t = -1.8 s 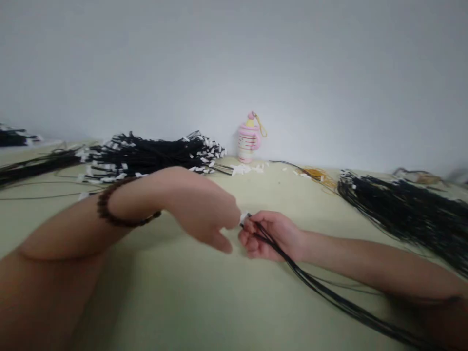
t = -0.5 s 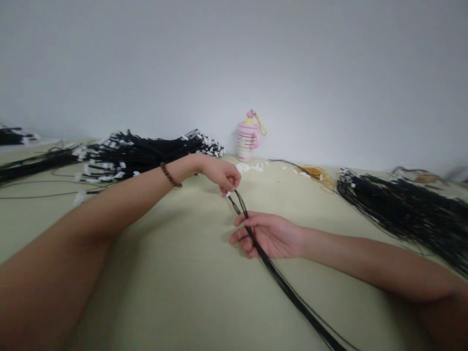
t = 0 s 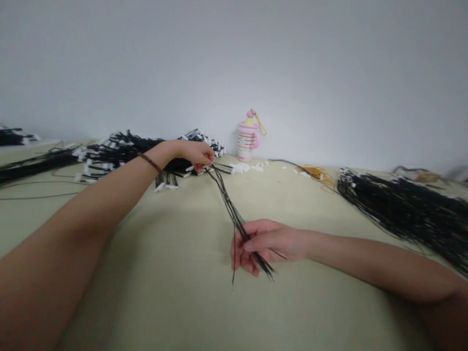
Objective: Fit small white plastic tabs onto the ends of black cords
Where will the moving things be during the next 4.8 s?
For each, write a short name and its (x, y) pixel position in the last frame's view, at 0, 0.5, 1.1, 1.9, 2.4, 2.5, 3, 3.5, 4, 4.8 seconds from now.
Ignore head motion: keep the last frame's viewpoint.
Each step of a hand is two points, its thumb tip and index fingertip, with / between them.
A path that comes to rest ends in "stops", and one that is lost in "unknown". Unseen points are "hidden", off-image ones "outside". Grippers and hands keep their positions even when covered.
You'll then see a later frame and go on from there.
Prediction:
bunch of black cords: (237, 220) (225, 213) (206, 252) (223, 244) (228, 227) (228, 228) (228, 236) (252, 230) (242, 232) (244, 235)
left hand: (211, 165)/(210, 167) (212, 161)/(206, 163) (228, 174)/(230, 171) (251, 192)/(252, 193) (249, 182)/(250, 182) (249, 181)/(249, 182) (260, 186)/(257, 187) (249, 177)/(246, 179) (251, 181)/(249, 181) (254, 182)/(253, 187)
right hand: (247, 250)/(237, 254) (280, 316)/(230, 292) (270, 227)/(253, 238) (246, 213)/(247, 209) (260, 206)/(255, 201) (259, 206)/(254, 198) (257, 204)/(249, 197) (253, 206)/(262, 221) (264, 174)/(264, 169) (259, 174)/(259, 168)

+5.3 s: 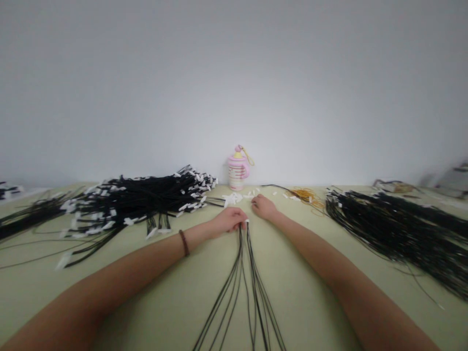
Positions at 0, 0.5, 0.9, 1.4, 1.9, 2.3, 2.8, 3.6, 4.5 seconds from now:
small white plastic tab: hidden (253, 211) (254, 220) (252, 222) (252, 216) (253, 216) (247, 211) stops
right hand: (254, 205)/(252, 203) (254, 210)/(253, 212) (255, 215)/(257, 220) (254, 218)/(257, 222) (254, 216)/(256, 227) (253, 232)/(253, 235) (280, 200)/(276, 195) (266, 208)/(267, 214) (262, 227)/(265, 232)

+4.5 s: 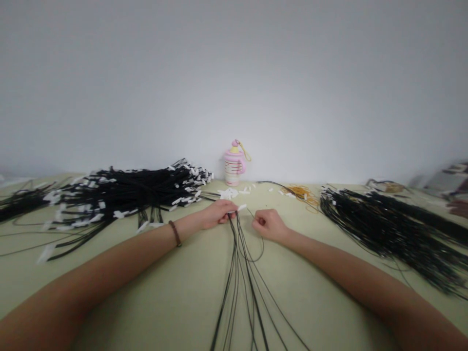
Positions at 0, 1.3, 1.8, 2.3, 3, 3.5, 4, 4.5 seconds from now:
small white plastic tab: (242, 208) (244, 214) (245, 216) (243, 211) (253, 209) (247, 214) hidden hidden
left hand: (239, 208)/(235, 214) (241, 214)/(238, 218) (242, 217)/(238, 221) (241, 210)/(237, 215) (250, 209)/(244, 213) (245, 215)/(240, 220) stops
right hand: (256, 223)/(259, 228) (252, 222)/(255, 227) (253, 224)/(250, 226) (248, 223)/(249, 226) (253, 216)/(249, 213) (246, 231)/(243, 229) (246, 225)/(243, 224) (246, 224)/(242, 224)

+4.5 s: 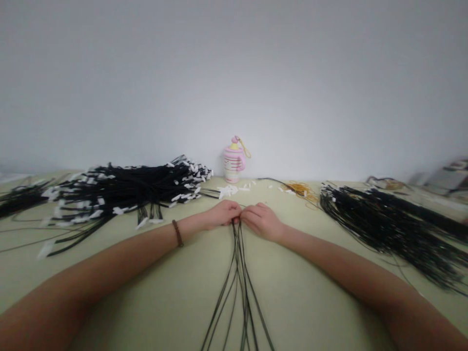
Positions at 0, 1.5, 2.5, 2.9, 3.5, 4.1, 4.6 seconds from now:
small white plastic tab: hidden (240, 203) (240, 202) (245, 211) stops
left hand: (244, 212)/(240, 217) (240, 205)/(235, 210) (239, 204)/(234, 208) (242, 212)/(238, 216) stops
right hand: (245, 220)/(242, 220) (257, 218)/(259, 224) (255, 216)/(256, 220) (253, 219)/(253, 221) stops

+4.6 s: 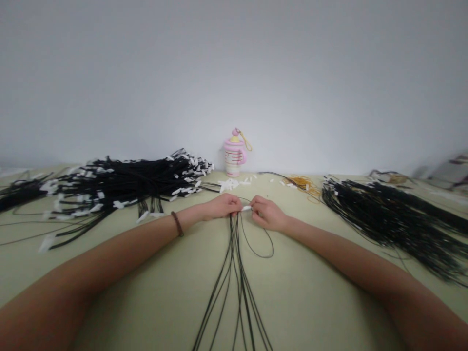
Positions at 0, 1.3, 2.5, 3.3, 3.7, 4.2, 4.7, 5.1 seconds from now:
bunch of black cords: (235, 271) (234, 273) (222, 275) (231, 275) stops
small white plastic tab: (246, 208) (246, 208) (254, 219) (244, 208) (245, 208) (245, 209) (245, 204) (246, 205)
left hand: (245, 208)/(240, 213) (245, 209)/(241, 214) (252, 217)/(248, 220) (246, 205)/(241, 212) (245, 207)/(242, 213) (246, 210)/(243, 217) (245, 206)/(243, 212) (244, 206)/(242, 212)
right hand: (253, 215)/(254, 217) (252, 213)/(252, 216) (254, 199)/(251, 195) (250, 211)/(245, 208) (250, 210)/(248, 209) (249, 212)/(246, 211) (246, 222)/(242, 216) (242, 234)/(238, 225)

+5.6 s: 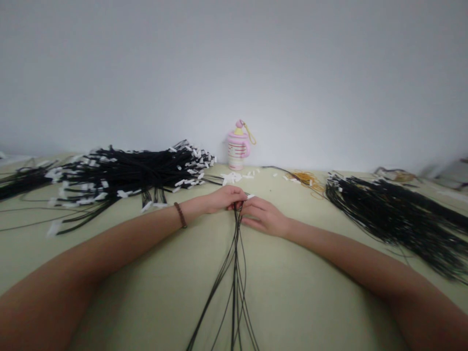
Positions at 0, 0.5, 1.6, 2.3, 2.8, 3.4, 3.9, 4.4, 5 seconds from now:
bunch of black cords: (234, 268) (234, 269) (234, 270) (233, 272) (233, 274) (232, 275) stops

